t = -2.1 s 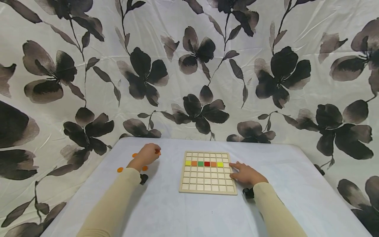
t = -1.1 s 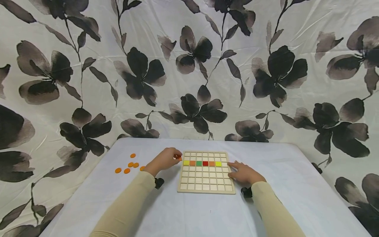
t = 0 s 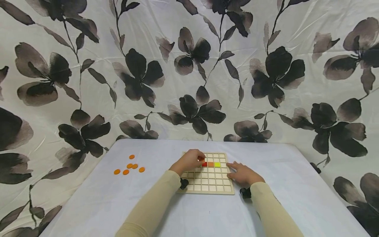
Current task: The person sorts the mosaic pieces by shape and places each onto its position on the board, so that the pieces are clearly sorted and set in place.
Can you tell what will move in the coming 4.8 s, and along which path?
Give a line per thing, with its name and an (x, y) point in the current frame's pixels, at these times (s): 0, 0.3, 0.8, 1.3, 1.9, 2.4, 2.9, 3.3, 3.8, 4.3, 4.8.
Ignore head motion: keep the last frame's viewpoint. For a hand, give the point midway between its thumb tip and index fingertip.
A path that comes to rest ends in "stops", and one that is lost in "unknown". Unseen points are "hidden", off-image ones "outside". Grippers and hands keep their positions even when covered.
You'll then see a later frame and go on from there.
orange square tile: (203, 161) (207, 162) (214, 161) (220, 162) (224, 163) stops
left hand: (199, 160) (204, 160) (211, 161) (216, 162) (219, 163) (219, 163) (220, 163) (217, 161) (211, 161) (203, 161) (191, 160)

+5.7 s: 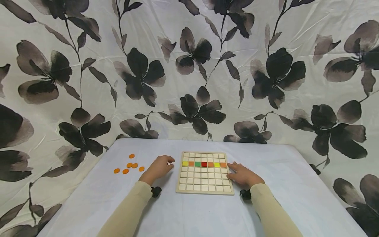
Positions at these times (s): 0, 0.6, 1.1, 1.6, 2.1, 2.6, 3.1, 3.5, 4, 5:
orange round disc: (142, 169) hidden hidden hidden hidden hidden (161, 164) (168, 165) (175, 167) (195, 169)
left hand: (169, 163) (148, 164) (142, 167) (141, 168) (141, 168) (148, 166) (158, 164) (165, 164) (172, 167) (192, 170)

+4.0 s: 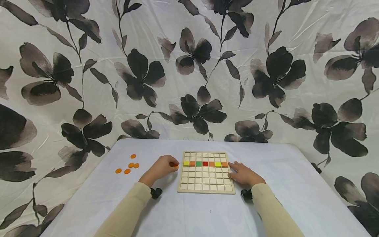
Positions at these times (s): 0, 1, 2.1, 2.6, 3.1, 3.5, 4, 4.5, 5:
orange round disc: (176, 167) (196, 168) (212, 171) (217, 169) (222, 168) (225, 168) (227, 169) hidden hidden
left hand: (173, 166) (193, 169) (209, 170) (215, 170) (218, 169) (220, 169) stops

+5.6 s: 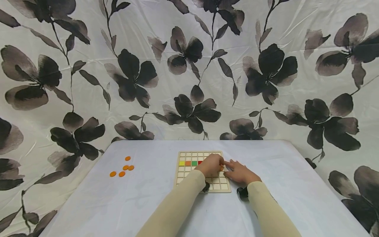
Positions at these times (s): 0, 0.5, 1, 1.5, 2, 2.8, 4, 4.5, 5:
left hand: (217, 165) (215, 165) (211, 164) (201, 162) (189, 163) (169, 164) (138, 164) (131, 165) (129, 167)

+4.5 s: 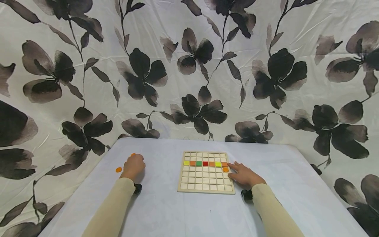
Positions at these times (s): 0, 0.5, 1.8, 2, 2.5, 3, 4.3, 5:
orange round disc: hidden hidden hidden hidden hidden (166, 161) (183, 165) (196, 168)
left hand: (137, 162) (134, 164) (144, 163) (147, 162) (157, 160) (162, 161) (179, 165) (191, 168)

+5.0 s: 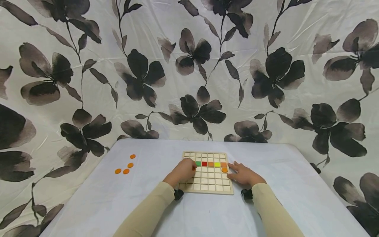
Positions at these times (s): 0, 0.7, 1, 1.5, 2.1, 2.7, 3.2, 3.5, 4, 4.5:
orange round disc: (195, 168) (207, 169) (212, 168) (216, 169) (219, 168) hidden hidden hidden (218, 170) (218, 170)
left hand: (190, 168) (203, 170) (207, 169) (211, 168) (214, 168) (214, 168) (214, 169) (214, 169) (212, 168) (205, 166)

